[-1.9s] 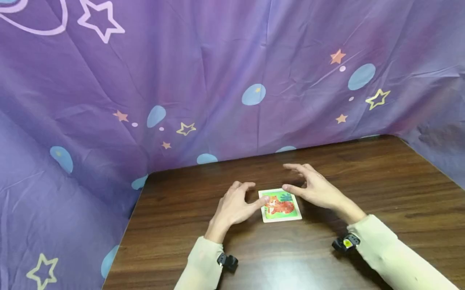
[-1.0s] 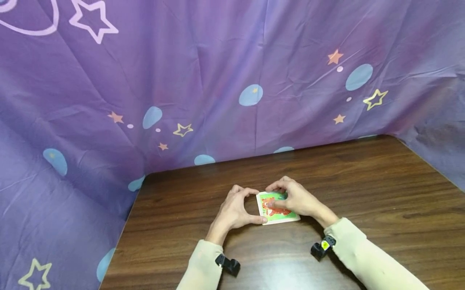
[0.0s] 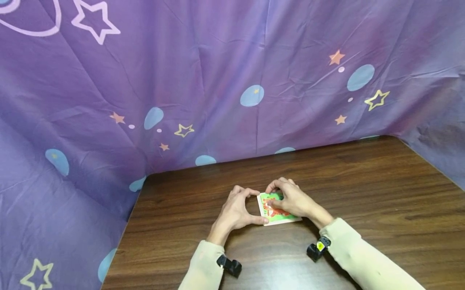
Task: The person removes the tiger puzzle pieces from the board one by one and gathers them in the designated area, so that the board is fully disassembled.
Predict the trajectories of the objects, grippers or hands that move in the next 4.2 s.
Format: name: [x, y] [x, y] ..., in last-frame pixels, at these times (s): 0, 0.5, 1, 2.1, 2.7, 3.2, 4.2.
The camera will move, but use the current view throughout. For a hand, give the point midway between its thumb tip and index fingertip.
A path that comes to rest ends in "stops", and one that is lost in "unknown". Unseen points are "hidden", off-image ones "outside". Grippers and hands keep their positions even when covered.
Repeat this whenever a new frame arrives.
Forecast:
green and orange corner puzzle piece: [267, 197] [270, 198] [267, 198] [297, 175] [329, 175] [346, 183] [344, 187]
right hand: [274, 198] [273, 197] [274, 197] [305, 175] [336, 174] [352, 181] [351, 185]

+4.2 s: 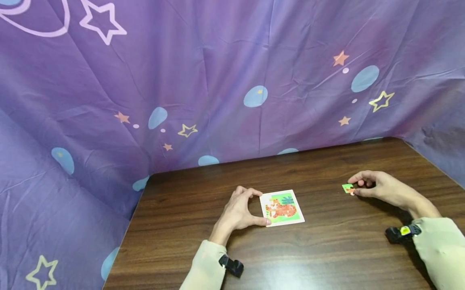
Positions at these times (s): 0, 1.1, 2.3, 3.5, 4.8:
right hand: [355, 186] [353, 166] [285, 187] [279, 207] [281, 208]

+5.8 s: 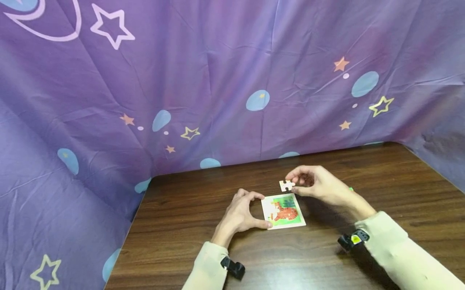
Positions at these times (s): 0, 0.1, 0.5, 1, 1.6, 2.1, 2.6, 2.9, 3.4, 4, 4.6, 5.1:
tiger face puzzle piece: [287, 185] [293, 180] [321, 167] [349, 172] [358, 206] stops
right hand: [295, 185] [300, 180] [327, 167] [355, 171] [364, 203] [364, 204] [364, 205] [364, 204] [364, 194] [334, 174] [287, 195] [281, 214]

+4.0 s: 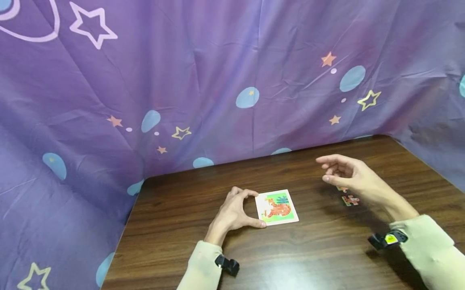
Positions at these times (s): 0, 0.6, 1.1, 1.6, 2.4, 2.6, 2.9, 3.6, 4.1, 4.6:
tiger paws corner puzzle piece: [268, 217] [268, 217] [268, 217] [268, 217] [268, 216] [268, 216] [268, 216] [270, 210] [281, 186] [318, 174]
right hand: [325, 169] [280, 191] [275, 210] [275, 215] [275, 215] [275, 215] [275, 215] [277, 207] [289, 185] [323, 174]

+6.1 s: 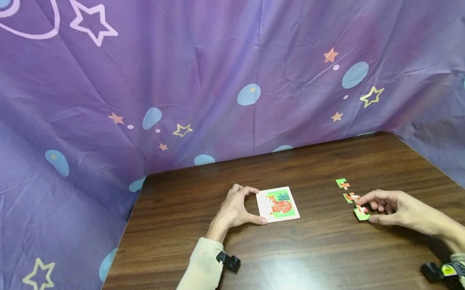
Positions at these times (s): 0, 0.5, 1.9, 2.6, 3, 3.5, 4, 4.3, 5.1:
right hand: [367, 209] [367, 210] [371, 204] [362, 179] [328, 166] [291, 165] [280, 182] [279, 185] [276, 194]

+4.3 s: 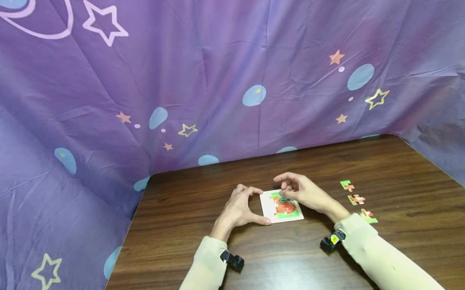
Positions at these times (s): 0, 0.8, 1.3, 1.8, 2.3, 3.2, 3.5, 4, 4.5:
right hand: [283, 186] [280, 195] [279, 198] [277, 198] [278, 199] [280, 196] stops

